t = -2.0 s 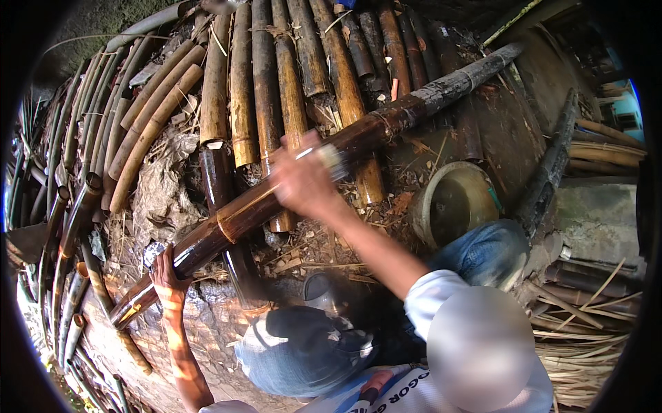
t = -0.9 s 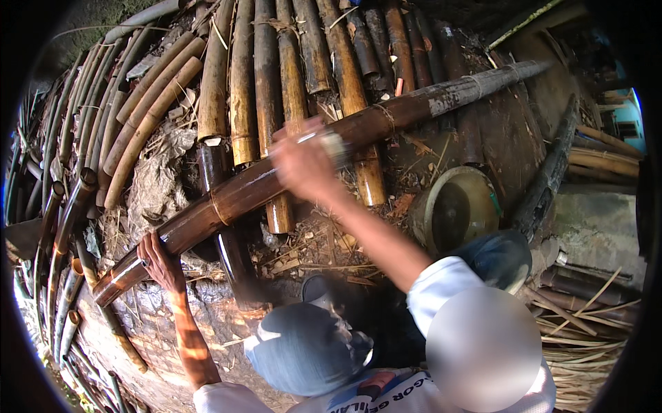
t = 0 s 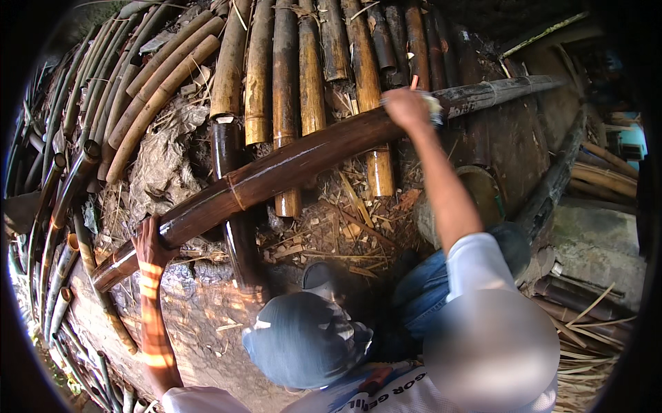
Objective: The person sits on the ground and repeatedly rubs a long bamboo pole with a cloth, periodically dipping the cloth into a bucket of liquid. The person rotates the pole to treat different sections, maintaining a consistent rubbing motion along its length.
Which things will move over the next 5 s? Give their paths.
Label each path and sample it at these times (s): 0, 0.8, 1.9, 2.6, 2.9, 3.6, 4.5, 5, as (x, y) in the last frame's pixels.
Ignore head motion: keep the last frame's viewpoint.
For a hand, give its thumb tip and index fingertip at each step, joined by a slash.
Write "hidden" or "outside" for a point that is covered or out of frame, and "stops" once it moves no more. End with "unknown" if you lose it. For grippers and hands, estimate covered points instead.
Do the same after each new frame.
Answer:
long dark bamboo pole: (316, 152) (313, 158) (324, 136) (330, 144) (337, 145) (346, 124) (358, 131) (324, 142)
scrubbing cloth: (428, 107) (278, 180) (342, 140) (365, 140) (450, 125) (480, 198) (320, 137) (298, 147)
left hand: (175, 249)/(156, 215) (168, 243)/(150, 213) (178, 221)/(171, 183) (180, 221)/(160, 188) (180, 219)/(160, 189) (186, 185)/(176, 164) (262, 117)/(257, 112) (227, 196)/(218, 156)
right hand: (386, 95)/(386, 104) (218, 195)/(217, 176) (311, 124)/(308, 120) (320, 131)/(320, 131) (409, 102)/(407, 108) (459, 175)/(460, 178) (294, 144)/(297, 135) (257, 162)/(260, 150)

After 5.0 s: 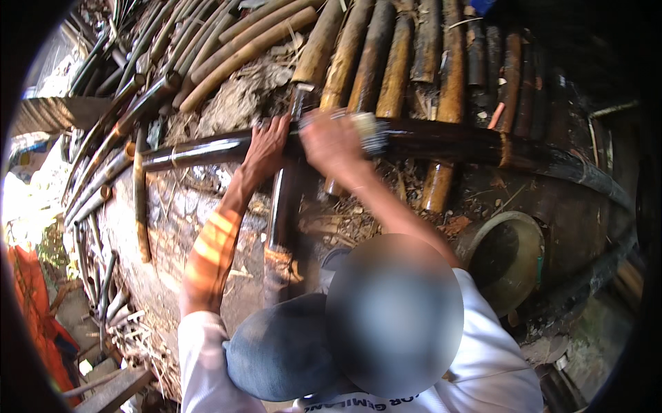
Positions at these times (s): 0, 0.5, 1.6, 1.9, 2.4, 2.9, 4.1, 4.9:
long dark bamboo pole: (393, 137) (403, 156) (398, 174) (412, 175) (404, 175) (390, 170) (385, 145) (378, 145)
scrubbing cloth: (365, 133) (522, 171) (495, 190) (424, 176) (503, 190) (537, 174) (347, 152) (466, 153)
left hand: (285, 157)/(288, 117) (293, 175)/(287, 134) (295, 186)/(296, 144) (304, 193)/(302, 139) (393, 202)/(403, 152) (240, 183)/(239, 139) (249, 170)/(240, 135) (249, 174)/(250, 136)
right hand: (321, 134)/(329, 124) (481, 139)/(485, 139) (438, 167)/(443, 172) (371, 166)/(379, 156) (471, 160)/(475, 162) (533, 175)/(536, 167) (309, 149)/(313, 124) (430, 134)/(431, 123)

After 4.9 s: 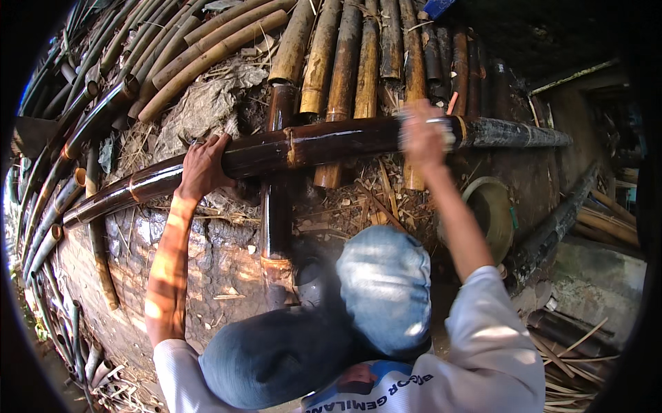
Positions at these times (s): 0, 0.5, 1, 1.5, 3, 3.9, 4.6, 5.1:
long dark bamboo pole: (362, 136) (363, 139) (358, 133) (373, 130) (377, 133) (367, 133) (363, 135) (371, 122)
scrubbing cloth: (441, 134) (417, 135) (401, 128) (375, 133) (382, 129) (372, 133) (343, 136) (337, 125)
left hand: (229, 181)/(229, 137) (240, 193)/(242, 151) (235, 190)/(230, 141) (229, 188)/(224, 143) (234, 199)/(223, 158) (228, 201)/(213, 159) (229, 202)/(213, 159) (233, 187)/(216, 147)
right hand: (409, 121)/(406, 112) (380, 120)/(376, 109) (366, 120)/(364, 105) (338, 128)/(339, 111) (348, 124)/(346, 104) (333, 135)/(327, 128) (301, 140)/(294, 127) (296, 134)/(297, 114)

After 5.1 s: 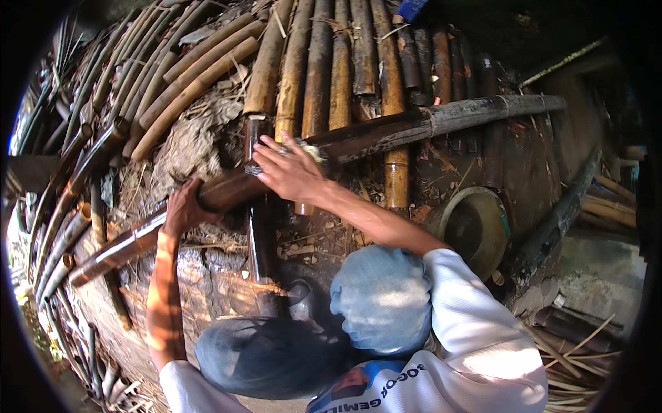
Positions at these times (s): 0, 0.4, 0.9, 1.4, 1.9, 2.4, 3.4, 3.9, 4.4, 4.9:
long dark bamboo pole: (346, 144) (351, 152) (352, 147) (355, 142) (351, 144) (347, 145) (344, 136) (360, 127) (359, 152) (370, 143)
scrubbing cloth: (309, 154) (388, 139) (411, 125) (425, 120) (421, 121) (393, 128) (411, 125) (440, 116) (466, 122) (466, 121)
left hand: (220, 220)/(202, 184) (221, 230)/(206, 191) (210, 222)/(197, 183) (207, 217)/(197, 177) (206, 217)/(196, 177) (205, 219)/(194, 179) (201, 205)/(198, 167) (211, 198)/(198, 158) (214, 232)/(202, 191) (214, 226)/(200, 187)
right hand: (271, 168)/(271, 147) (339, 141)/(342, 132) (367, 122)/(370, 113) (384, 112)/(388, 107) (381, 113)/(383, 112) (359, 119)/(357, 118) (374, 114)/(382, 99) (403, 103)/(404, 97) (434, 114)/(433, 102) (453, 107)/(451, 104)

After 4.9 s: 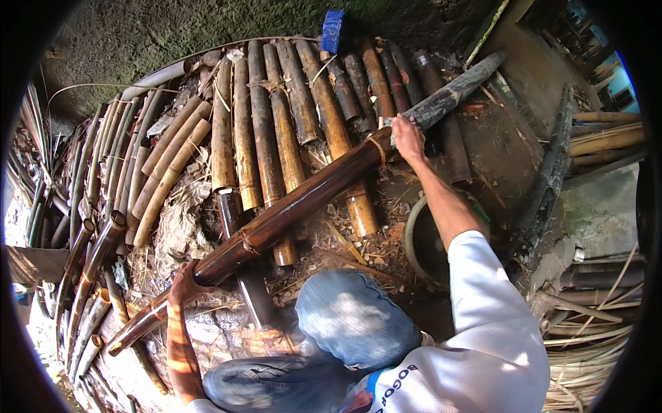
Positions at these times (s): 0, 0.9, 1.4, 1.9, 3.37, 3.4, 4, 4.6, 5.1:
long dark bamboo pole: (323, 186) (302, 200) (301, 203) (287, 217) (282, 223) (282, 221) (287, 212) (314, 210) (303, 219)
scrubbing cloth: (410, 129) (353, 160) (408, 121) (401, 132) (339, 171) (357, 156) (368, 151) (396, 137) (362, 171)
left hand: (215, 291)/(196, 260) (233, 196)/(253, 195) (280, 234)/(260, 209) (289, 249)/(270, 214) (203, 298)/(184, 277) (203, 298)/(184, 276) (200, 300)/(186, 270) (195, 296)/(182, 283) (185, 297)/(177, 287)
right hand: (392, 122)/(391, 119) (335, 167)/(340, 159) (383, 123)/(387, 119) (391, 134)/(389, 122) (290, 197)/(283, 183) (312, 173)/(306, 163) (333, 155)/(333, 145) (365, 140)/(365, 140) (327, 182)/(326, 167)

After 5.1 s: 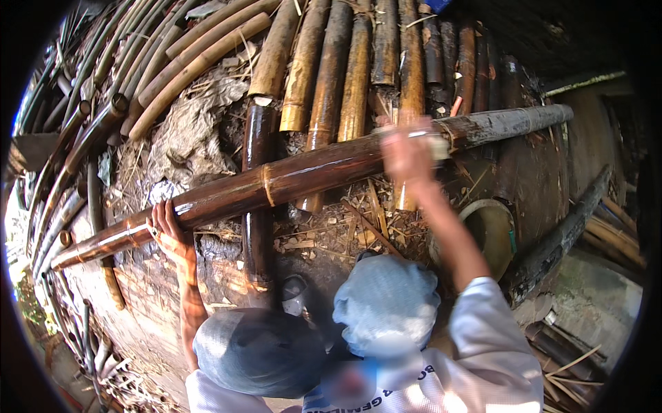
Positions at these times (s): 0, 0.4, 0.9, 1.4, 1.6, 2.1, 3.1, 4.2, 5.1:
long dark bamboo pole: (341, 163) (312, 169) (296, 169) (330, 147) (331, 152) (337, 166) (336, 167) (350, 155) (351, 154)
scrubbing cloth: (432, 144) (344, 162) (360, 136) (480, 123) (393, 142) (449, 138) (465, 139) (455, 133) (437, 126)
left hand: (172, 213)/(166, 200) (178, 221)/(163, 203) (95, 275)/(92, 253) (188, 219)/(182, 168) (189, 219)/(183, 180) (175, 214)/(167, 201) (203, 237)/(179, 196) (209, 221)/(184, 185) (207, 226)/(189, 188)
right hand: (391, 137)/(394, 121) (287, 169)/(292, 150) (298, 141)/(302, 126) (451, 103)/(451, 98) (342, 142)/(340, 129) (388, 130)/(392, 131) (411, 123)/(414, 112) (395, 118)/(395, 107) (388, 119)/(387, 116)

